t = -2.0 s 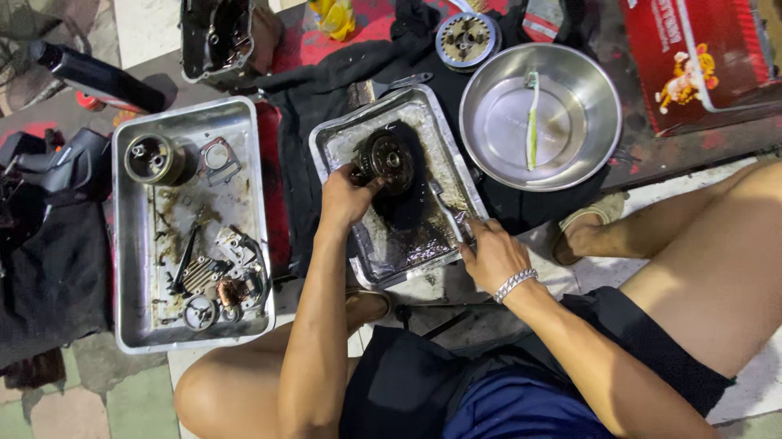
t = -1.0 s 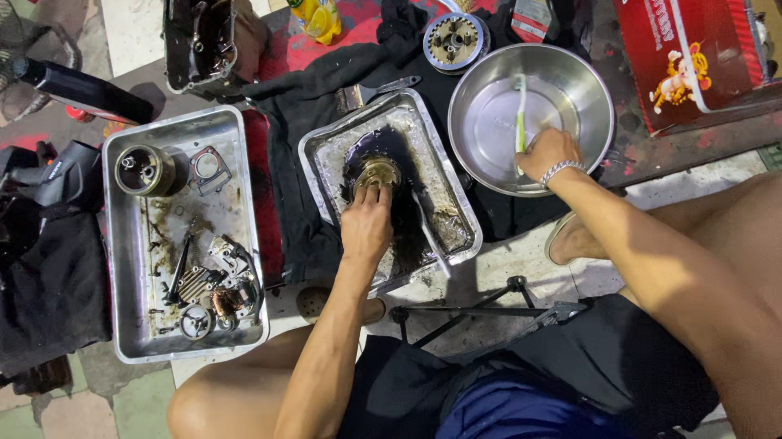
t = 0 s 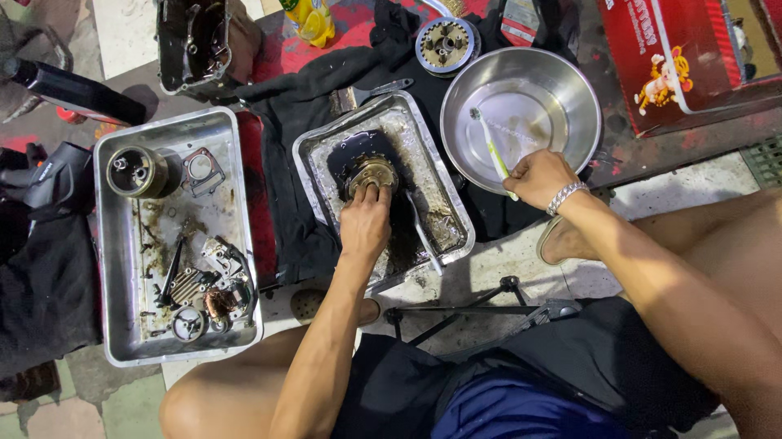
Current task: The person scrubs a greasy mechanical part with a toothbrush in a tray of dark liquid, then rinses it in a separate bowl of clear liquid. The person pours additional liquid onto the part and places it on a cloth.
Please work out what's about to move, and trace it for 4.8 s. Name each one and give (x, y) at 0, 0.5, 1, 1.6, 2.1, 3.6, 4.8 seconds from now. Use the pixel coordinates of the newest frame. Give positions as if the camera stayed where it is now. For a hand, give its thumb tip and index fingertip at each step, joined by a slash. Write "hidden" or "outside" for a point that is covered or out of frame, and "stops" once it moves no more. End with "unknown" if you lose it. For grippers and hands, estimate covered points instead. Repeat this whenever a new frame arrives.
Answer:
round metal clutch basket: (371, 179) (344, 169) (329, 174) (345, 188) (429, 143) (478, 129) (490, 135)
green and white toothbrush: (494, 151) (457, 154) (421, 184) (425, 203) stops
left hand: (376, 213)/(383, 187) (357, 196)/(335, 173) (306, 189)/(300, 172) (353, 194)/(325, 174) (438, 178)/(425, 143) (504, 153)/(500, 158) (475, 132)/(460, 147)
right hand: (507, 184)/(518, 180) (481, 200)/(490, 191) (442, 217)/(455, 211) (559, 183)/(577, 175) (571, 151)/(585, 147) (564, 163)/(578, 158) (560, 162)/(558, 165)

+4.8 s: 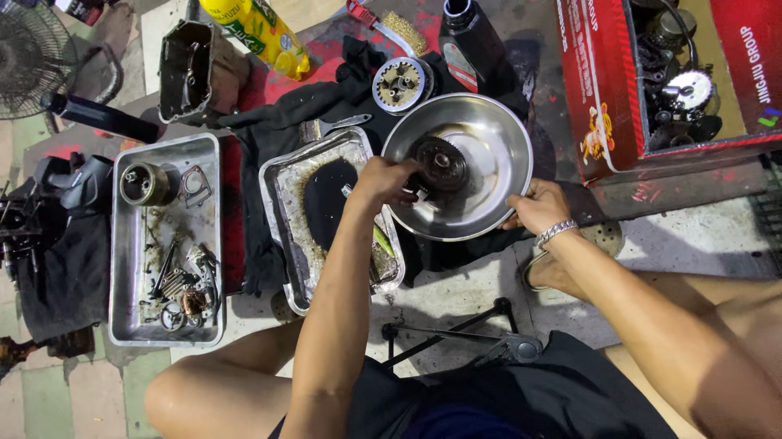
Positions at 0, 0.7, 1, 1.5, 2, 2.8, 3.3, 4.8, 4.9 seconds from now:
round metal clutch basket: (436, 167) (305, 184) (322, 188) (327, 195) (332, 197) (331, 195) (329, 196) stops
round steel bowl: (457, 167) (436, 137) (396, 121) (325, 129) (284, 138) (290, 131) (276, 134) (251, 151) (247, 158)
left hand: (418, 164)/(411, 176) (286, 206)/(298, 205) (306, 210)/(313, 207) (321, 209)/(329, 206) (323, 205)/(329, 204) (321, 206)/(330, 202) (321, 207)/(332, 202) (318, 212)/(327, 209) (318, 212)/(327, 208)
right hand: (508, 197)/(507, 200) (507, 165)/(508, 165) (486, 148)/(486, 143) (420, 144)/(421, 142) (376, 145)/(392, 154) (382, 141)/(396, 149) (366, 144)/(382, 151) (343, 159)/(357, 163) (338, 165)/(348, 163)

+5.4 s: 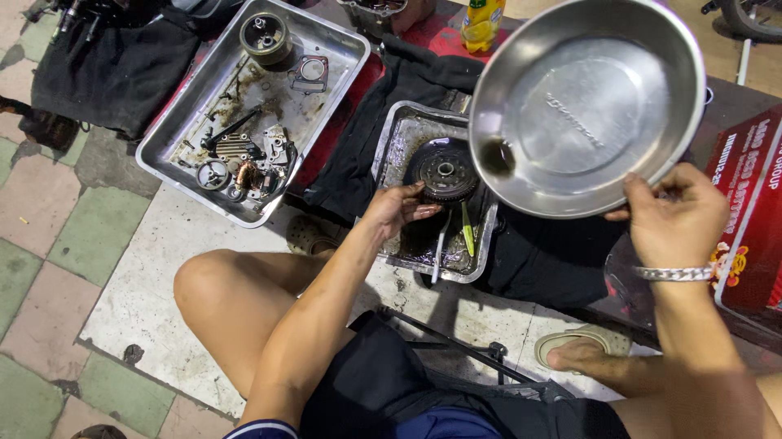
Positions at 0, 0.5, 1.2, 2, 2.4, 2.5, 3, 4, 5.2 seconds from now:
round metal clutch basket: (442, 172) (434, 161) (437, 152) (437, 162) (431, 167) (432, 170) (437, 172) (445, 166) (445, 160)
round steel bowl: (586, 107) (604, 118) (603, 133) (596, 142) (575, 135) (564, 130) (509, 107) (618, 204) (589, 252)
left hand: (419, 182)/(427, 187) (409, 177)/(406, 166) (416, 161)/(405, 146) (413, 185)/(427, 158) (409, 194)/(426, 176) (410, 195)/(427, 178) (415, 201)/(433, 184) (421, 198)/(422, 181) (414, 182)/(418, 173)
right hand: (629, 174)/(634, 185) (645, 183)/(650, 202) (644, 194)/(652, 214) (638, 201)/(642, 216) (619, 193)/(624, 200) (609, 186)/(615, 193) (560, 163)/(579, 174) (687, 252)/(689, 265) (464, 187)/(461, 183)

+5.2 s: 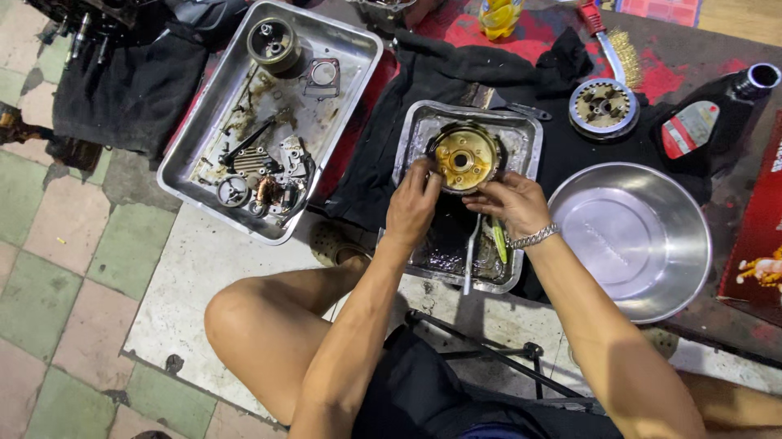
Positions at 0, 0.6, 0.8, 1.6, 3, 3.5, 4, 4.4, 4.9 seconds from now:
round metal clutch basket: (462, 159) (442, 172) (456, 177) (447, 169) (468, 174) (475, 171) (473, 170) (475, 159) (466, 160)
left hand: (430, 185)/(434, 175) (417, 173)/(406, 168) (428, 193)/(426, 186) (426, 163)/(409, 163) (467, 206)/(449, 160) (467, 210)/(467, 158) (470, 206)/(457, 149) (473, 190)/(455, 154) (474, 185)/(449, 155)
right hand: (484, 185)/(480, 179) (472, 191)/(464, 195) (474, 188)/(489, 180) (468, 198)/(459, 198) (485, 215)/(489, 199) (484, 231)/(489, 205) (486, 236)/(489, 209) (481, 239)/(484, 214) (482, 241)/(483, 216)

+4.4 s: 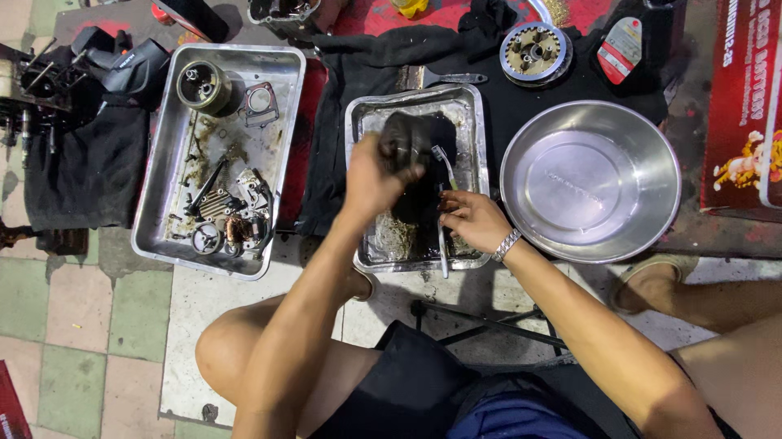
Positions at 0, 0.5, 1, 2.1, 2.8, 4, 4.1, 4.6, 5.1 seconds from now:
round metal clutch basket: (404, 145) (399, 148) (391, 153) (403, 169) (572, 180) stops
black oil bottle with red and silver label: (635, 44) (635, 44) (635, 44) (635, 44) (635, 44) (711, 81) (729, 106) (723, 172) (688, 172)
left hand: (413, 176)/(386, 146) (415, 170)/(382, 148) (408, 172)/(378, 146) (370, 180)/(372, 172) (540, 179)/(525, 182) (526, 197)/(518, 193) (527, 201)/(520, 197) (524, 213)/(520, 207) (531, 215)/(526, 208)
right hand: (441, 219)/(441, 193) (443, 221)/(441, 196) (443, 219)/(441, 194) (436, 186)/(437, 177) (606, 195)/(600, 191) (711, 105)/(773, 48) (726, 129)/outside (714, 203)/(752, 144) (686, 207)/(701, 150)

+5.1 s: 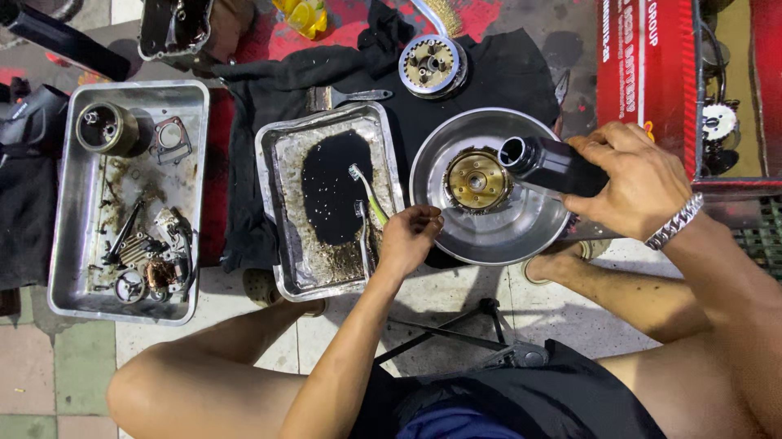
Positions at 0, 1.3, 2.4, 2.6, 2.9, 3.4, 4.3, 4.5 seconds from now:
black oil bottle with red and silver label: (560, 168) (538, 173) (529, 180) (529, 186) (536, 195) (572, 131) (513, 68) (513, 68)
left hand: (439, 222)/(437, 214) (441, 225)/(439, 216) (440, 227)/(439, 217) (441, 228)/(439, 217) (440, 227)/(439, 216) (442, 225)/(440, 214) (448, 187)/(439, 189) (447, 187)/(441, 188)
right hand: (565, 202)/(571, 145) (547, 208)/(552, 153) (535, 214)/(537, 158) (536, 221)/(538, 162) (548, 228)/(545, 171) (575, 163)/(599, 106) (536, 127)/(553, 105) (520, 182)/(527, 163)

